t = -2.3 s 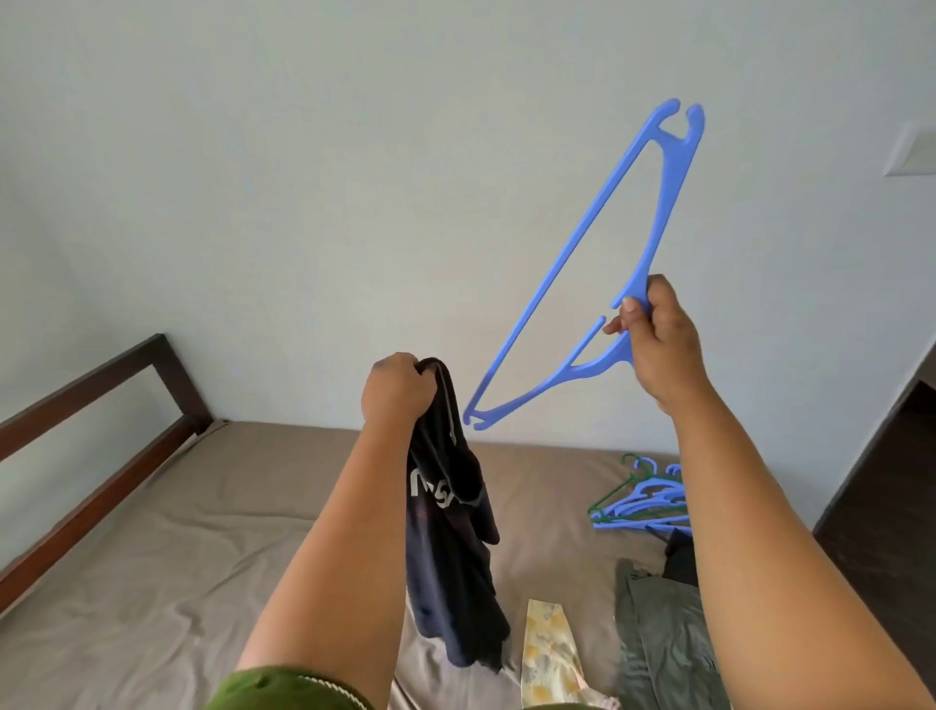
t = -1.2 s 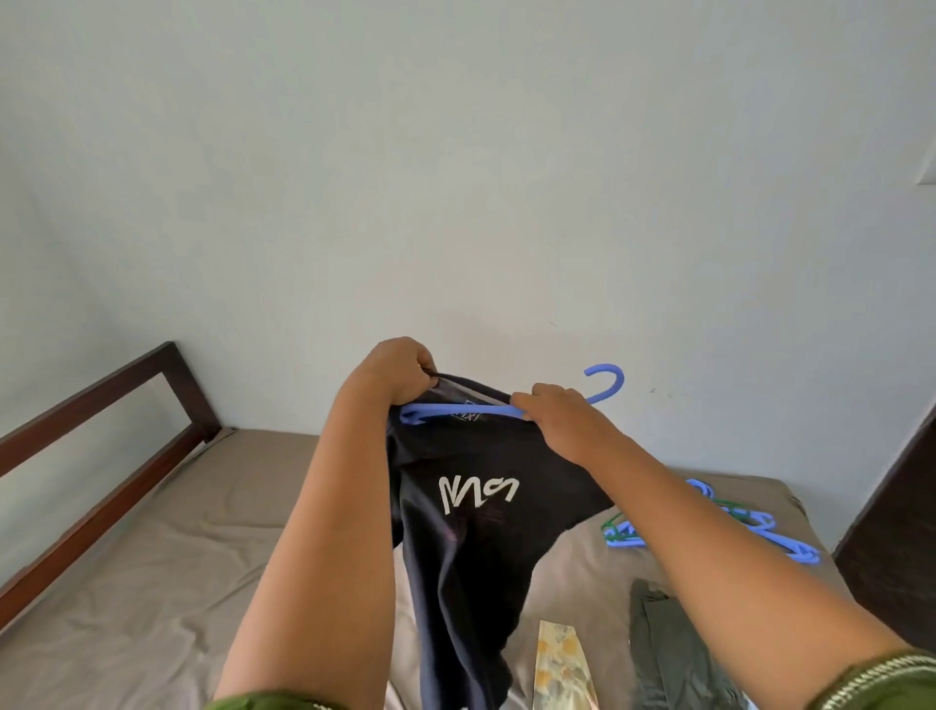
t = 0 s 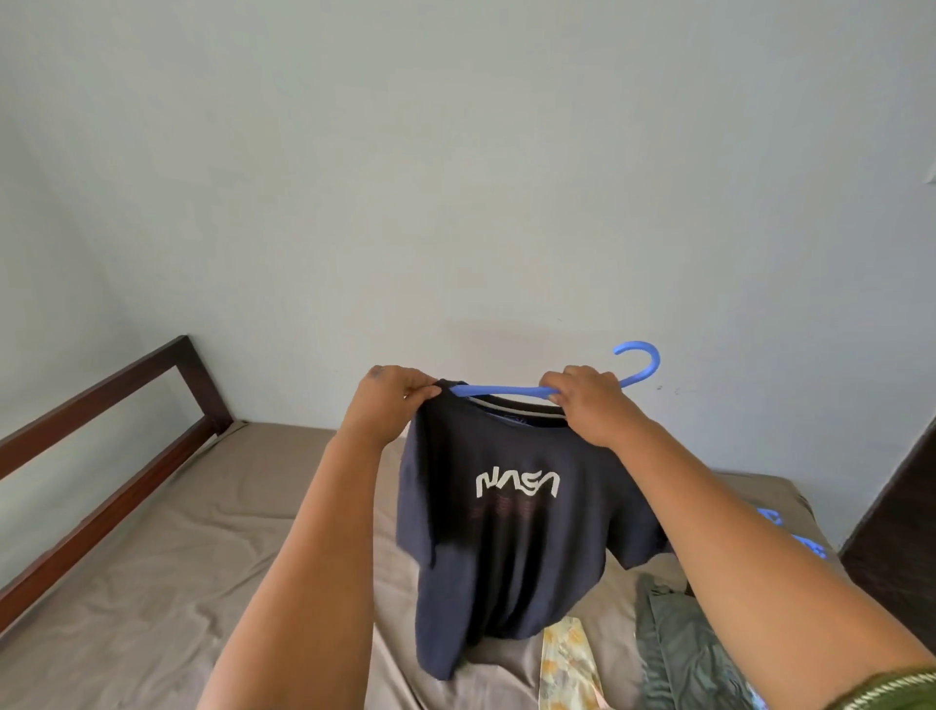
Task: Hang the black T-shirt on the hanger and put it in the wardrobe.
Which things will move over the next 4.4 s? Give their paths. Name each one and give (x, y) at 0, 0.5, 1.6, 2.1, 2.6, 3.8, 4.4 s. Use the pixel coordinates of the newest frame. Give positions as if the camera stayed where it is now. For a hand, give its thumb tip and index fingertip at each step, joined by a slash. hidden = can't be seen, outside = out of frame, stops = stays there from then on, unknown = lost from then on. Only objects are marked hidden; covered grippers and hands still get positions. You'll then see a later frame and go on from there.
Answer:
black NASA T-shirt: (505, 527) (503, 516) (515, 458) (508, 463) (509, 478) outside hidden
blue plastic hanger: (548, 392) (544, 380) (497, 299) (512, 275) (529, 275) (858, 562) hidden
left hand: (432, 387)/(438, 385) (415, 364)/(428, 354) (399, 336)/(402, 337) (407, 311)/(413, 308) (424, 302)/(431, 298) (515, 470)/(523, 438) unknown
right hand: (557, 388)/(547, 393) (535, 366)/(524, 372) (649, 287)/(638, 292) (608, 308)/(613, 301) (632, 289)/(632, 275) outside unknown

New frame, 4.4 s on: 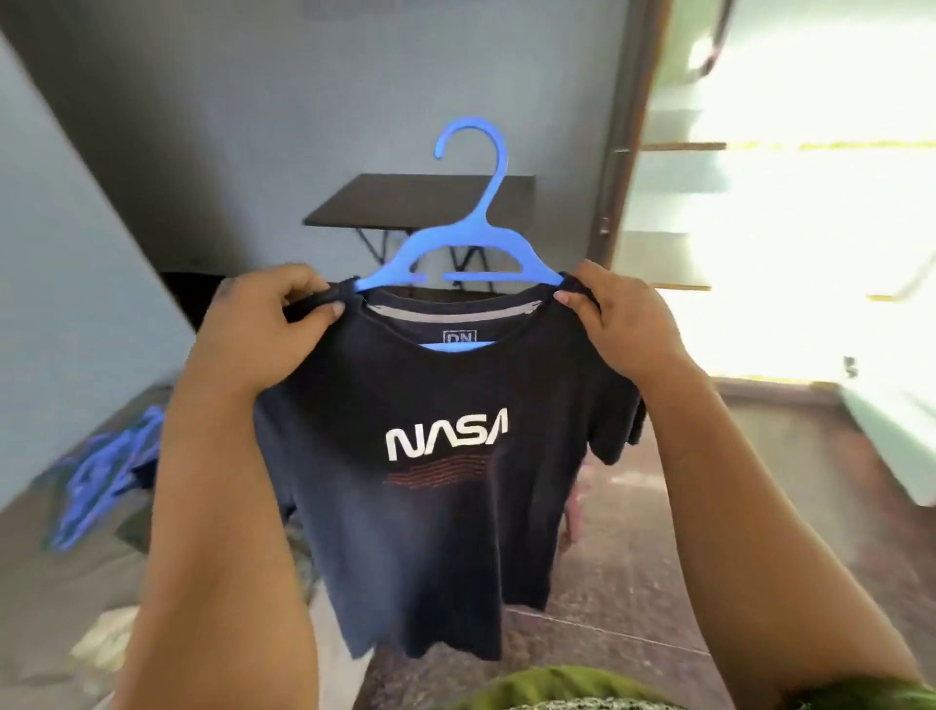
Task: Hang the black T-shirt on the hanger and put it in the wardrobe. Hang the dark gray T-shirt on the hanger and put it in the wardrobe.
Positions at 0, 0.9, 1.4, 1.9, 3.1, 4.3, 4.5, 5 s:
black NASA T-shirt: (439, 476) (783, 253) (806, 73) outside outside outside outside hidden
blue plastic hanger: (465, 246) (895, 37) outside outside outside outside outside hidden
left hand: (337, 310)/(332, 308) (802, 77)/(780, 85) outside outside outside outside outside (913, 149)/outside
right hand: (562, 288)/(570, 284) (930, 78)/(933, 79) outside outside outside outside outside (868, 122)/(857, 91)

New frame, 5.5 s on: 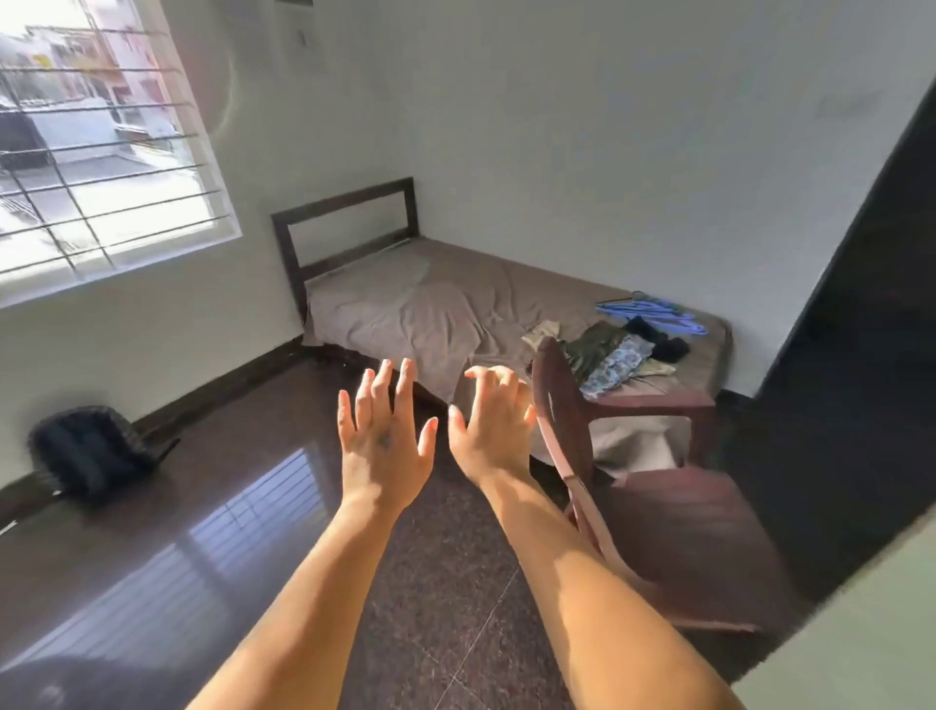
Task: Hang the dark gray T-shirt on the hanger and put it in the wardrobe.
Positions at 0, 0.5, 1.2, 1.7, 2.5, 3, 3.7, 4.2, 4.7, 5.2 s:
dark gray FINISH STRONG T-shirt: (589, 351) (589, 351) (589, 351) (579, 357) (544, 242) (512, 215) (528, 226) (534, 227) (547, 244) (564, 284)
left hand: (431, 423)/(400, 367) (441, 331)/(424, 297) (523, 306)/(527, 289) (547, 314)/(552, 301) (525, 178)/(526, 185) (519, 159)/(521, 159) (527, 168)/(536, 151) (534, 146)/(531, 146) (547, 175)/(542, 186) (575, 244)/(578, 237)
right hand: (453, 410)/(471, 377) (450, 312)/(459, 294) (535, 332)/(545, 331) (555, 355)/(560, 359) (593, 178)/(595, 170) (529, 167)/(526, 168) (528, 150)/(520, 149) (547, 175)/(542, 175) (547, 178)/(566, 190) (584, 244)/(581, 245)

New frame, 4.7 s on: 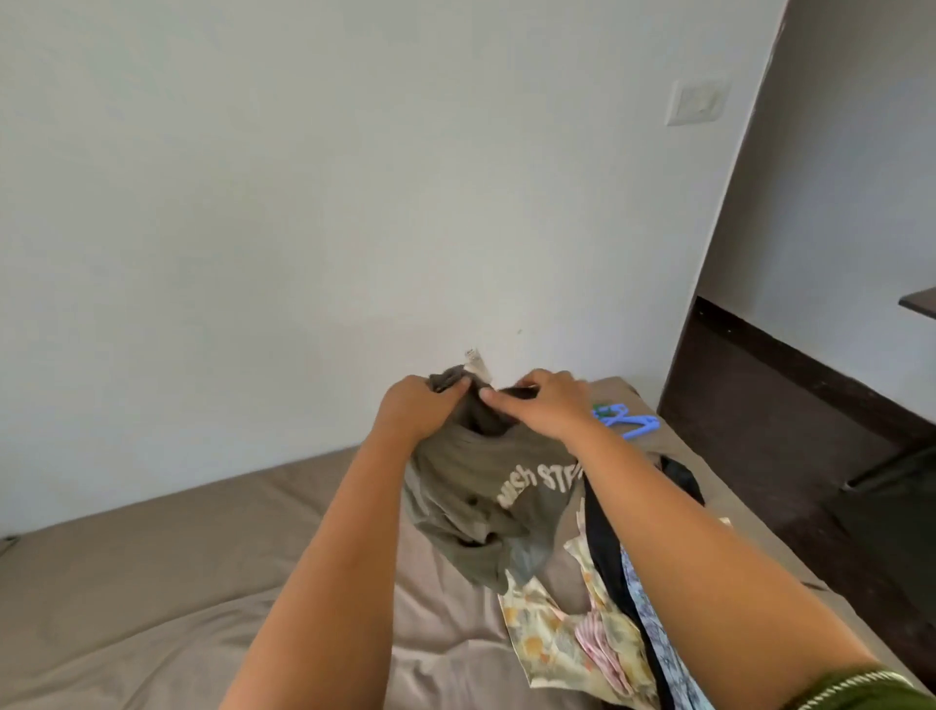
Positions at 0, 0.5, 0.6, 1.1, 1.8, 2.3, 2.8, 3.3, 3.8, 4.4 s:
dark gray FINISH STRONG T-shirt: (490, 490) (561, 490) (575, 498) (578, 501) (562, 488) (528, 491) (523, 506) (490, 487) (477, 509) (417, 517)
green plastic hanger: (558, 428) (558, 428) (558, 428) (558, 428) (509, 429) (417, 435) (396, 464) (433, 416) (410, 399) (454, 360)
left hand: (463, 377)/(446, 401) (550, 460)/(553, 446) (556, 477)/(555, 465) (528, 454)/(499, 445) (467, 448)/(453, 481) (353, 477)/(338, 537) (320, 508)/(296, 585) (368, 442)/(360, 499) (451, 417)/(430, 424) (296, 419)/(295, 415)
right hand: (483, 392)/(517, 386) (574, 453)/(564, 457) (581, 452)/(589, 462) (581, 455)/(584, 468) (569, 423)/(572, 437) (519, 397)/(529, 409) (480, 393)/(491, 408) (434, 395)/(438, 373) (409, 374)/(426, 363) (462, 364)/(501, 333)

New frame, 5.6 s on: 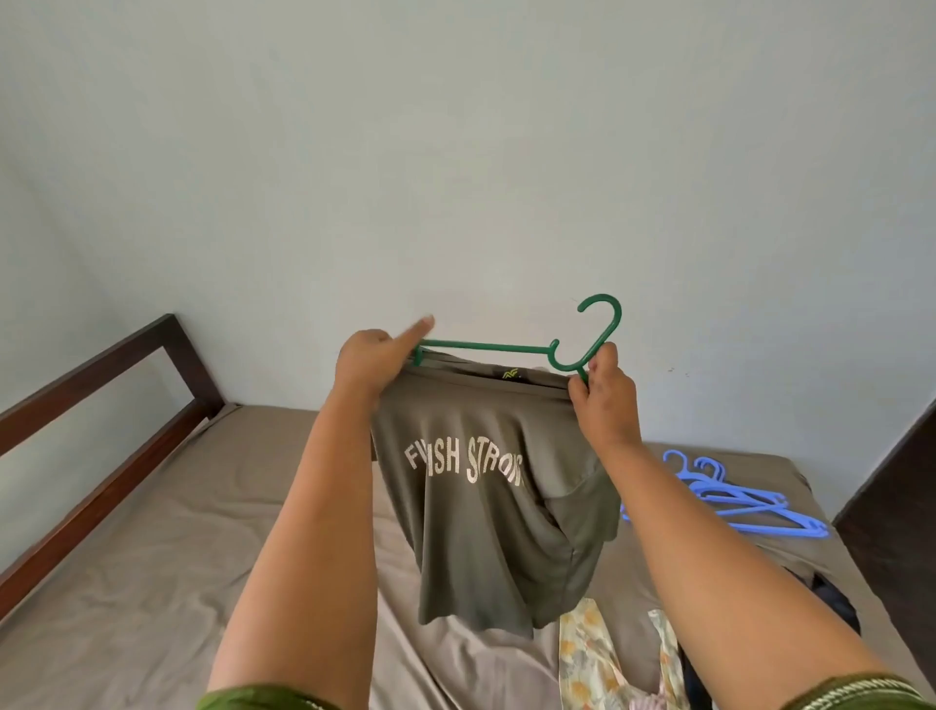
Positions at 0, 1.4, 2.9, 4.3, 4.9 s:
dark gray FINISH STRONG T-shirt: (490, 490) (538, 446) (488, 481) (481, 505) (671, 602)
green plastic hanger: (548, 359) (461, 340) (444, 329) (489, 326) (803, 476)
left hand: (427, 312)/(404, 350) (417, 352)/(422, 338) (399, 339)/(404, 330) (439, 325)/(444, 315) (645, 446)/(623, 449)
right hand: (583, 378)/(592, 370) (655, 295)/(637, 293) (558, 343)/(553, 340) (578, 364)/(586, 369) outside

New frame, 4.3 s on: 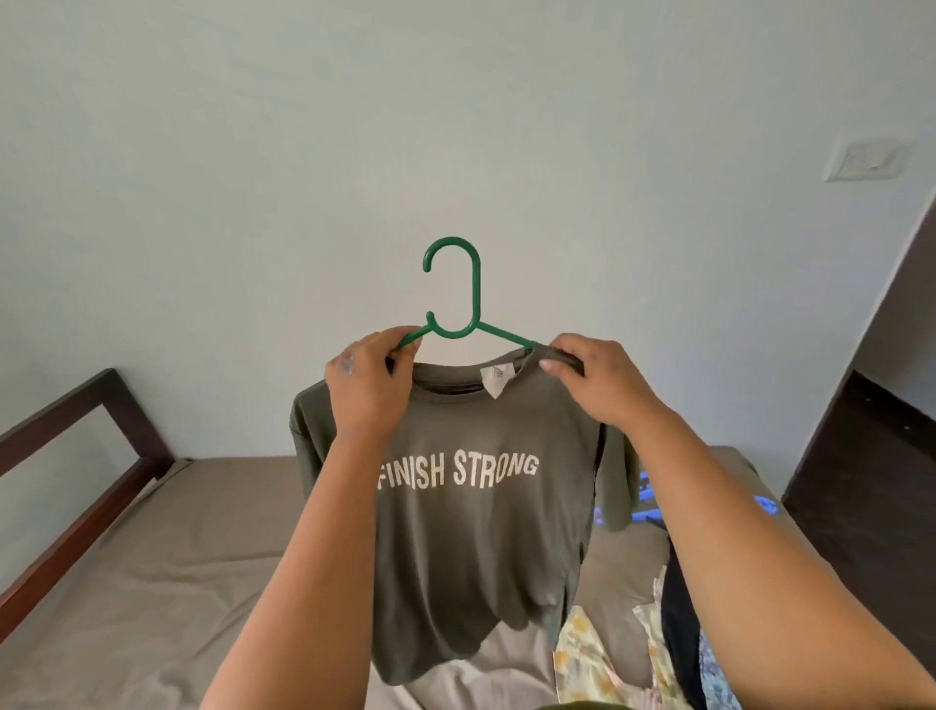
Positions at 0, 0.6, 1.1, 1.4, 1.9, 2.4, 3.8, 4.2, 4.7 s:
dark gray FINISH STRONG T-shirt: (468, 505) (638, 559) outside hidden hidden hidden hidden hidden hidden
green plastic hanger: (459, 337) (743, 432) hidden hidden hidden hidden hidden hidden hidden
left hand: (413, 339)/(416, 330) (609, 426)/(592, 432) outside unknown
right hand: (542, 364)/(550, 367) (870, 533)/(872, 526) unknown

